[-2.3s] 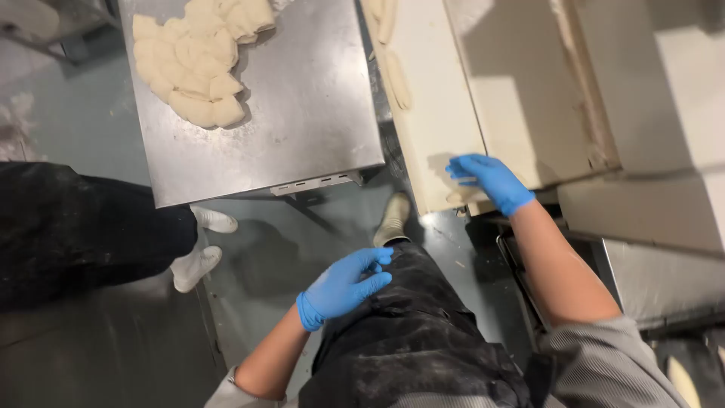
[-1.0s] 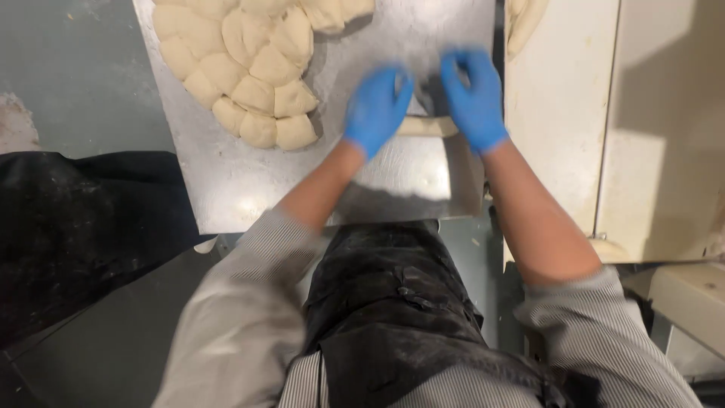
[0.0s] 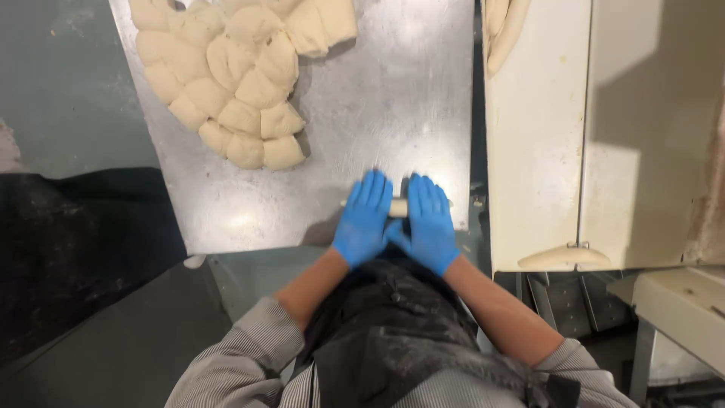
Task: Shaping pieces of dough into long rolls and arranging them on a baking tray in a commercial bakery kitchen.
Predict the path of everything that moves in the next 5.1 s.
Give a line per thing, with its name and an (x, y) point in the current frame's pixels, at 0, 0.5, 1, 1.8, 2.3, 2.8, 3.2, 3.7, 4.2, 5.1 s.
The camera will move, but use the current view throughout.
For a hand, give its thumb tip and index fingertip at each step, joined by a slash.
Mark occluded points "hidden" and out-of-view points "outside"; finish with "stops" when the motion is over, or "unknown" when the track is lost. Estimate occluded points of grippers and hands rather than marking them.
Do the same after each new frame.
tapered dough roll: (398, 209) (403, 133) (426, 169) outside outside outside outside hidden hidden hidden
tapered dough roll: hidden hidden hidden hidden hidden hidden hidden hidden (509, 25) (511, 118)
left hand: (396, 222)/(387, 182) (392, 99)/(373, 53) (406, 175)/(407, 168) outside outside outside outside outside (465, 358)/(447, 314) (386, 277)/(378, 233)
right hand: (388, 227)/(414, 181) (424, 75)/(464, 33) (511, 292)/(535, 277) outside outside outside outside (619, 395)/(596, 374) (535, 35)/(534, 40) (538, 71)/(507, 66)

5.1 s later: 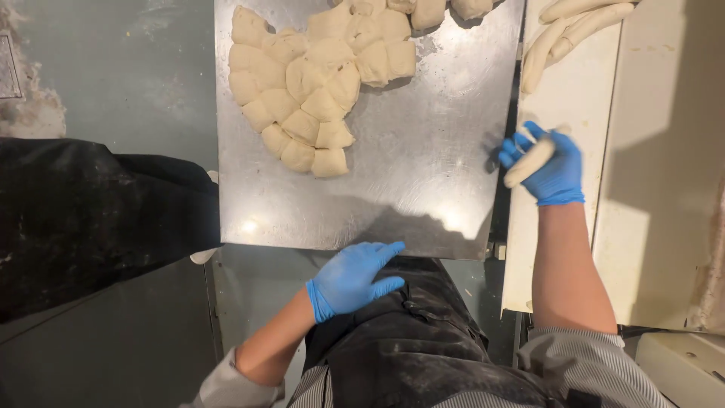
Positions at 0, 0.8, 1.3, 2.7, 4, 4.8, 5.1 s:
tapered dough roll: (530, 162) (405, 229) hidden outside outside outside hidden
left hand: (401, 283)/(398, 242) (391, 279)/(411, 245) (416, 226)/(428, 173) outside outside outside outside
right hand: (558, 125)/(531, 117) (402, 257)/(416, 221) (422, 184)/(444, 145) outside outside outside outside

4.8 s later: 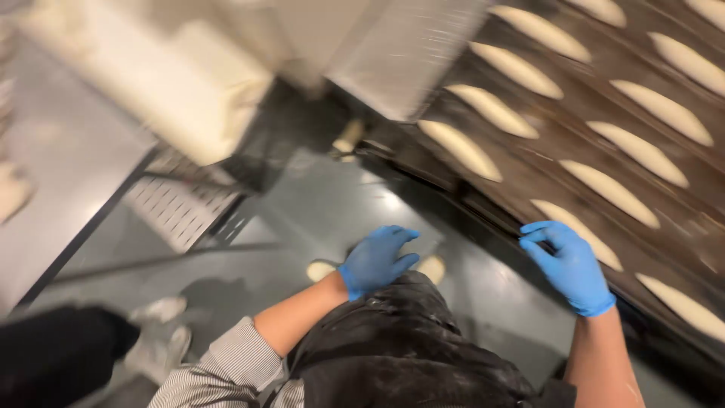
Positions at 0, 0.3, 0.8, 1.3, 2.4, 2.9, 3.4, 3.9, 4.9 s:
tapered dough roll: outside outside outside outside (12, 144) (51, 157) (57, 178) (50, 164) (32, 132)
left hand: (418, 257)/(420, 231) (212, 272)/(208, 254) (101, 219)/(103, 216) (11, 152)/(17, 150) (43, 136)/(27, 130) (103, 177)/(94, 158) (112, 220)/(95, 183) (79, 198)/(71, 155) (77, 142)/(89, 135)
right hand: (528, 239)/(529, 232) (304, 186)/(302, 178) (142, 32)/(150, 37) (103, 13)/(113, 12) (9, 113)/(10, 104) (100, 167)/(84, 138) (120, 177)/(99, 157) (76, 174)/(58, 147) (208, 180)/(218, 159)

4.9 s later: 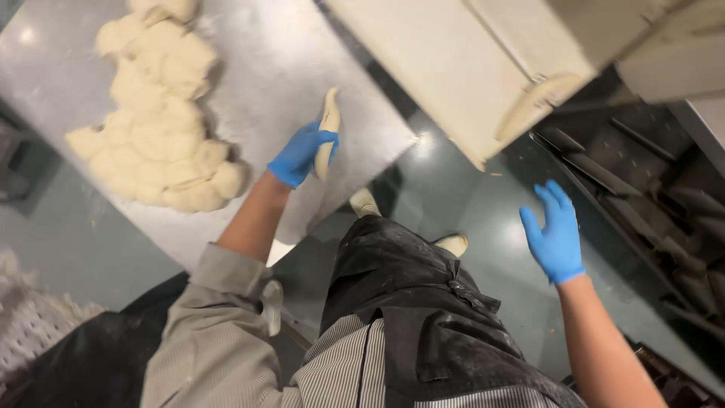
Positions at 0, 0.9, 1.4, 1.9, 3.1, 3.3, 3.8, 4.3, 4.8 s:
tapered dough roll: (327, 134) outside outside outside outside hidden hidden hidden hidden
dough piece: hidden hidden hidden hidden hidden hidden hidden (196, 64) (182, 60)
left hand: (331, 134)/(329, 119) outside outside outside outside (684, 345)/(669, 312) (480, 326)/(453, 300) (338, 250)/(309, 231) (134, 53)/(98, 33)
right hand: (522, 215)/(536, 191) outside outside outside outside outside (531, 275)/(513, 254) (284, 96)/(282, 75) (195, 69)/(204, 51)

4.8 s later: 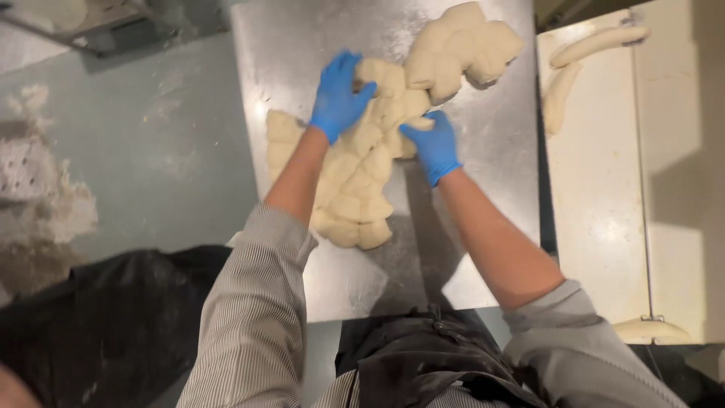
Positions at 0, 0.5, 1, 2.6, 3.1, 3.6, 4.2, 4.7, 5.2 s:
dough piece: (415, 127) (486, 191) outside hidden hidden hidden hidden hidden hidden
dough piece: (369, 74) (377, 85) (388, 180) (656, 329) outside outside hidden hidden hidden
dough piece: hidden hidden hidden (542, 290) (488, 257) (455, 237) outside outside hidden
left hand: (371, 86)/(357, 55) (371, 105)/(365, 80) (400, 197)/(396, 173) (643, 345)/(664, 308) (488, 236)/(472, 198) (442, 240)/(428, 217) (630, 324)/(632, 306) (566, 300)/(571, 280) (482, 287)/(485, 266)
right hand: (404, 126)/(420, 118) (493, 201)/(503, 193) outside (676, 369)/(677, 319) outside outside (672, 358)/(698, 309) outside (661, 75)/(683, 24)

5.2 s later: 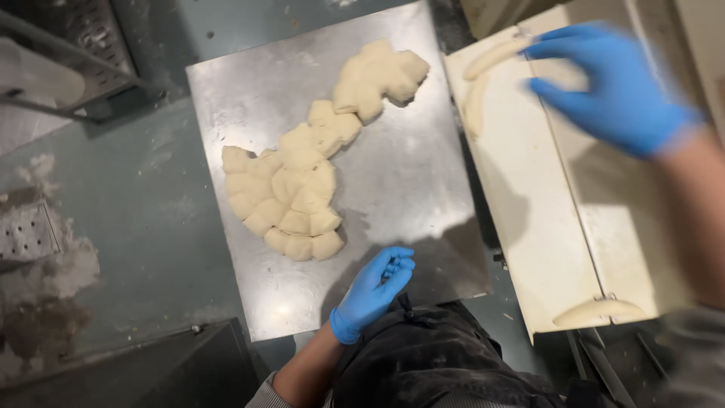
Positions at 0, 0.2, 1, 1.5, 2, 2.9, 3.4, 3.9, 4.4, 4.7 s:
dough piece: (412, 68) (400, 77) (428, 238) (573, 268) outside outside outside (519, 268) (404, 234) (400, 221)
dough piece: (400, 87) (400, 87) (410, 236) (411, 231) (402, 221) outside hidden hidden hidden (610, 209)
left hand: (407, 273)/(410, 255) (364, 277)/(366, 257) (424, 203)/(427, 214) (435, 231)/(419, 221) (408, 230)/(394, 209) (466, 271)/(473, 258) (453, 274)/(456, 256) (458, 309)/(456, 290) (414, 291)/(411, 272) (388, 177)/(378, 161)
right hand: (501, 75)/(508, 35) (403, 68)/(409, 38) (428, 231)/(418, 213) (562, 281)/(563, 264) outside outside outside (505, 270)/(510, 262) (427, 236)/(424, 225) (401, 170)/(403, 158)

